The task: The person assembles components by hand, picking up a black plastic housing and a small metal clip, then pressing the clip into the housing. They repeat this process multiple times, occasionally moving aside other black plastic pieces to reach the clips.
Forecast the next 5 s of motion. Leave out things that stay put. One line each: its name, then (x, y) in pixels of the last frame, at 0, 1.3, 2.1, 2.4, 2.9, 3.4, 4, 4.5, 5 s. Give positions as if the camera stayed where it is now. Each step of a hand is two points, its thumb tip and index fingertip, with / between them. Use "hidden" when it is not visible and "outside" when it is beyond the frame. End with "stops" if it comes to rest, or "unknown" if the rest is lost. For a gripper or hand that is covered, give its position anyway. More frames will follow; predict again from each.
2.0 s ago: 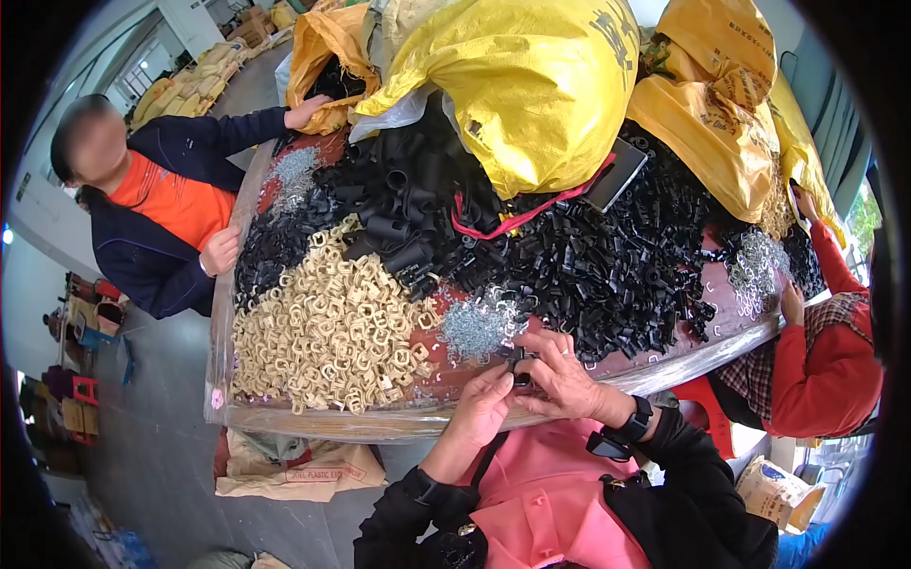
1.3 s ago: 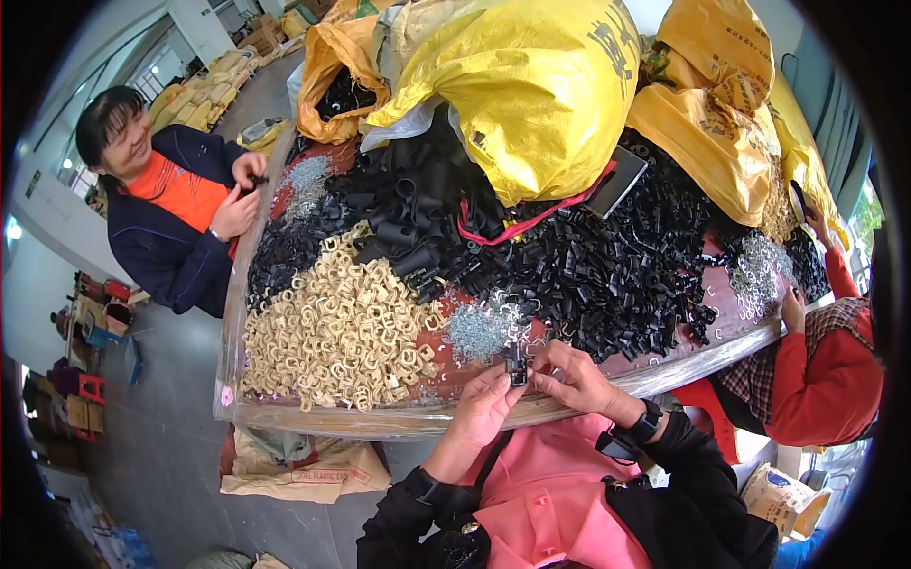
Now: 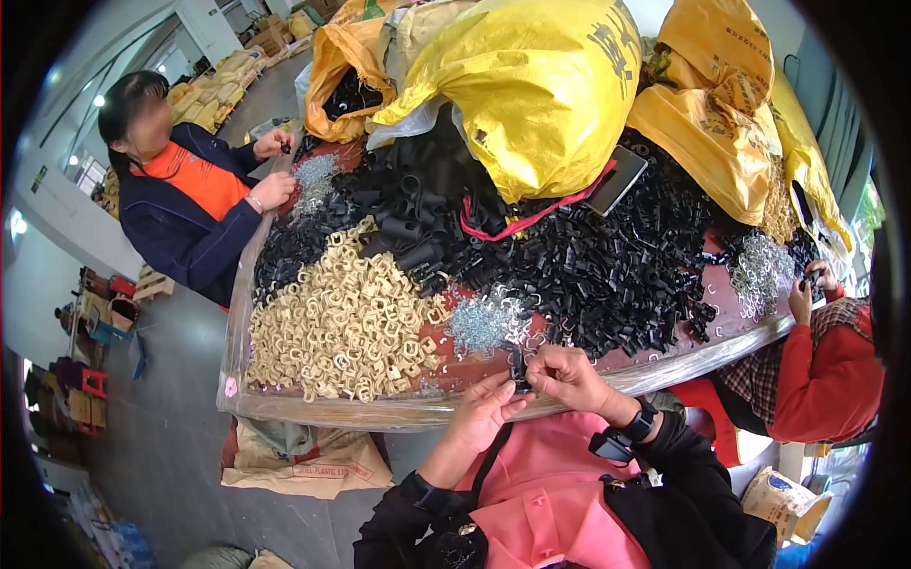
black plastic housing: (520, 371) (442, 385) (447, 378) (477, 368) (508, 366) (459, 375) (466, 374) (498, 357) (498, 361)
beige plastic ring: hidden hidden hidden (491, 363) (510, 381) (460, 382) (468, 379) (504, 367) (499, 370)
small black plastic cover: hidden hidden hidden hidden hidden hidden hidden (524, 351) (509, 374)
left hand: (506, 383)/(519, 372) (440, 399)/(446, 386) (445, 391)/(450, 379) (471, 383)/(476, 370) (496, 381)/(506, 369) (453, 384)/(463, 376) (460, 383)/(468, 373) (495, 374)/(500, 362) (495, 379)/(498, 365)
right hand: (532, 377)/(537, 375) (456, 385)/(454, 377) (464, 353)/(470, 354) (495, 354)/(497, 364) (514, 372)/(516, 375) (535, 345)/(537, 338) (539, 303)/(541, 297) (531, 349)/(527, 344) (521, 369)/(513, 365)

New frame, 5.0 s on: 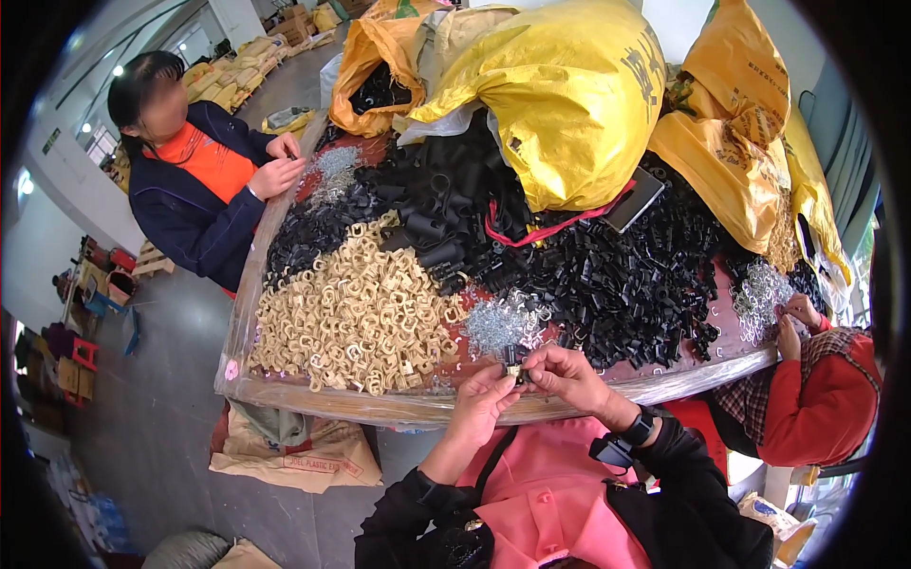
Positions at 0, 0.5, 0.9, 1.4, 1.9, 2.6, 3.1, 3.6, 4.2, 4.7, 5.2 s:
black plastic housing: (512, 363) (520, 373) (499, 368) (452, 321) (455, 306) (531, 356) (525, 381) (519, 381) (531, 375) (541, 373) (540, 373)
small black plastic cover: (524, 376) (523, 382) (502, 374) hidden hidden hidden hidden hidden hidden hidden hidden
black plastic tube: hidden hidden hidden (453, 228) (509, 269) (666, 302) (546, 380) (538, 381) (552, 385) (564, 389) (565, 386)
left hand: (508, 380)/(511, 367) (514, 383)/(520, 371) (491, 370)/(503, 362) (445, 332)/(447, 324) (447, 319)/(449, 310) (514, 358)/(521, 347) (521, 383)/(526, 373) (516, 382)/(523, 371) (525, 369)/(531, 356) (549, 390)/(548, 357) (552, 395)/(551, 355)
right hand: (536, 371)/(528, 367) (528, 372)/(528, 362) (504, 368)/(504, 360) (451, 261)/(442, 243) (515, 291)/(508, 258) (676, 290)/(656, 282) (544, 365)/(537, 359) (536, 361)/(531, 356) (551, 407)/(532, 354) (568, 419)/(544, 348) unknown

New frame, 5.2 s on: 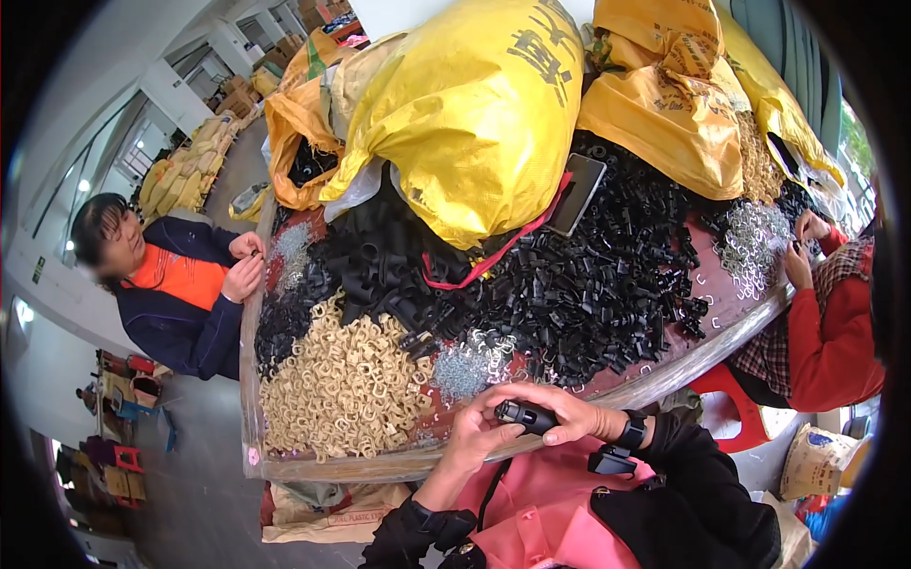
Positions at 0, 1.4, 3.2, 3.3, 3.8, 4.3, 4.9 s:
black plastic housing: (507, 411) (485, 451) hidden hidden hidden hidden hidden
black plastic tube: (535, 418) (513, 444) hidden hidden hidden hidden hidden
left hand: (523, 430)/(516, 390) (486, 407)/(523, 392) (527, 401)/(527, 383) (527, 402)/(525, 384) (526, 410)/(525, 396) (535, 399)/(531, 386) (527, 396)/(527, 384)

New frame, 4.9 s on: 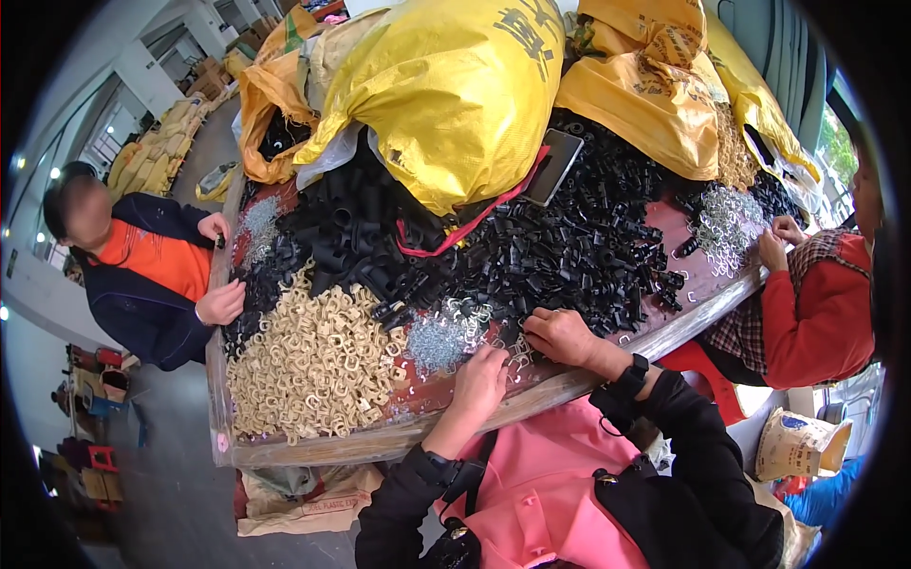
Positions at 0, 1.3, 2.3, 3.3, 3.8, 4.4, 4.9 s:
black plastic housing: hidden hidden hidden (490, 373) (497, 394) stops
left hand: (507, 368)/(507, 355) (494, 364)/(489, 363) (449, 327)/(440, 321) (469, 378)/(483, 364) (484, 392)/(496, 380) (482, 398)/(494, 386) (483, 399)/(496, 388)
right hand: (533, 339)/(535, 331) (520, 347)/(522, 339) (520, 356)/(521, 364) (509, 386)/(504, 376) (512, 403)/(509, 395) (507, 404)/(501, 393) (517, 421)/(495, 404)

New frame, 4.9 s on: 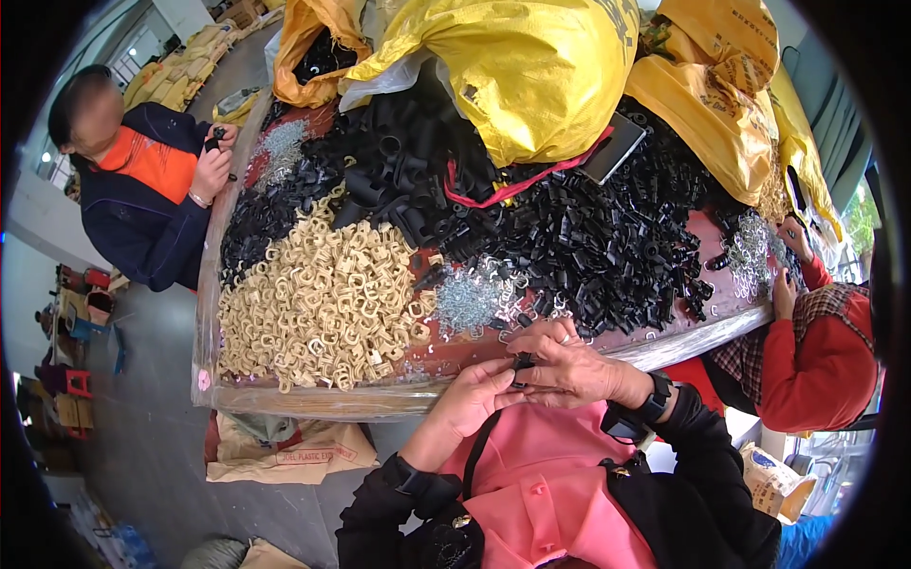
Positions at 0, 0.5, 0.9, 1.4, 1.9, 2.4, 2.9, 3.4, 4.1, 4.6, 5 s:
black plastic housing: (522, 368) (520, 371) (510, 363) (508, 355) (515, 341) (515, 340) (522, 351) (527, 363) (490, 359) (424, 352) (424, 352)
small metal clip: hidden hidden hidden hidden (546, 316) (530, 350) (529, 356) hidden hidden hidden hidden
left hand: (507, 371)/(520, 361) (503, 373)/(518, 368) (495, 370)/(508, 364) (493, 360)/(507, 356) (500, 351)/(512, 345) (499, 350)/(516, 343) (507, 362)/(518, 350) (519, 369)/(530, 357) (482, 376)/(489, 359) (419, 368)/(424, 355) (417, 366)/(422, 357)
right hand: (539, 400)/(521, 379) (544, 405)/(522, 377) (548, 368)/(537, 337) (549, 310)/(553, 301) (553, 314)/(550, 319) (541, 350)/(533, 352) (537, 358)/(541, 354) (540, 374)/(542, 365) (500, 375)/(500, 353) (443, 311)/(430, 303) (433, 295)/(429, 288)

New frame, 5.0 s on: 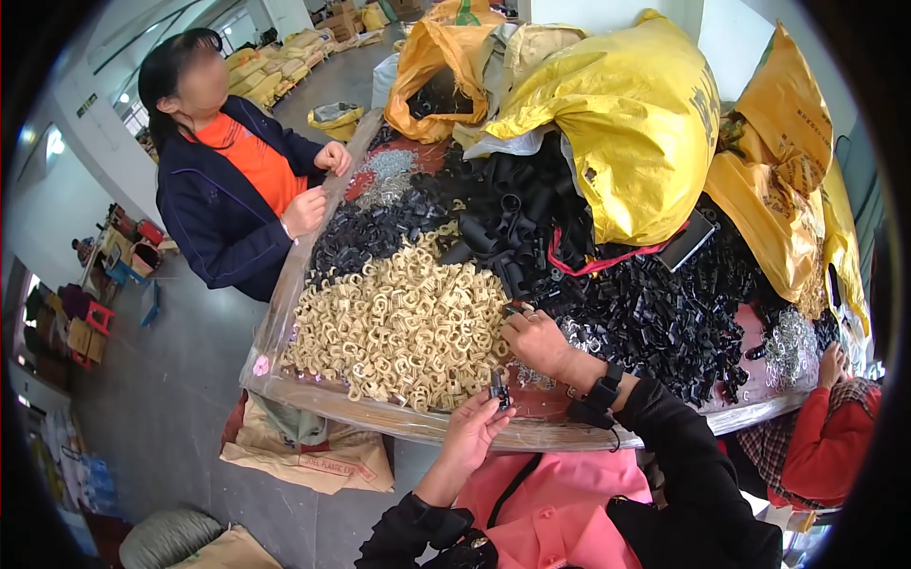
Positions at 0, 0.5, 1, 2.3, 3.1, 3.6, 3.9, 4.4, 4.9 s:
black plastic housing: (500, 391) (498, 389) (549, 397) (544, 386) (571, 394) (561, 408) (516, 373) (509, 376) (524, 385)
beige plastic ring: hidden (511, 335) (551, 406) (546, 391) (569, 400) (534, 389) (514, 382) (508, 383) (522, 392)
black plastic tube: hidden hidden hidden hidden hidden hidden hidden (532, 264) (596, 301)
left hand: (491, 403)/(497, 395) (491, 401)/(494, 393) (532, 410)/(540, 398) (537, 393)/(544, 387) (558, 405)/(566, 395) (550, 402)/(562, 400) (509, 379)/(520, 379) (498, 378)/(505, 370) (512, 387)/(519, 382)
right hand: (515, 342)/(513, 336) (520, 353)/(523, 349) (561, 401)/(565, 399) (597, 335)/(602, 331) (581, 411)/(577, 390) (568, 417)/(566, 397) (533, 330)/(532, 311) (527, 286)/(529, 261) (602, 283)/(583, 285)

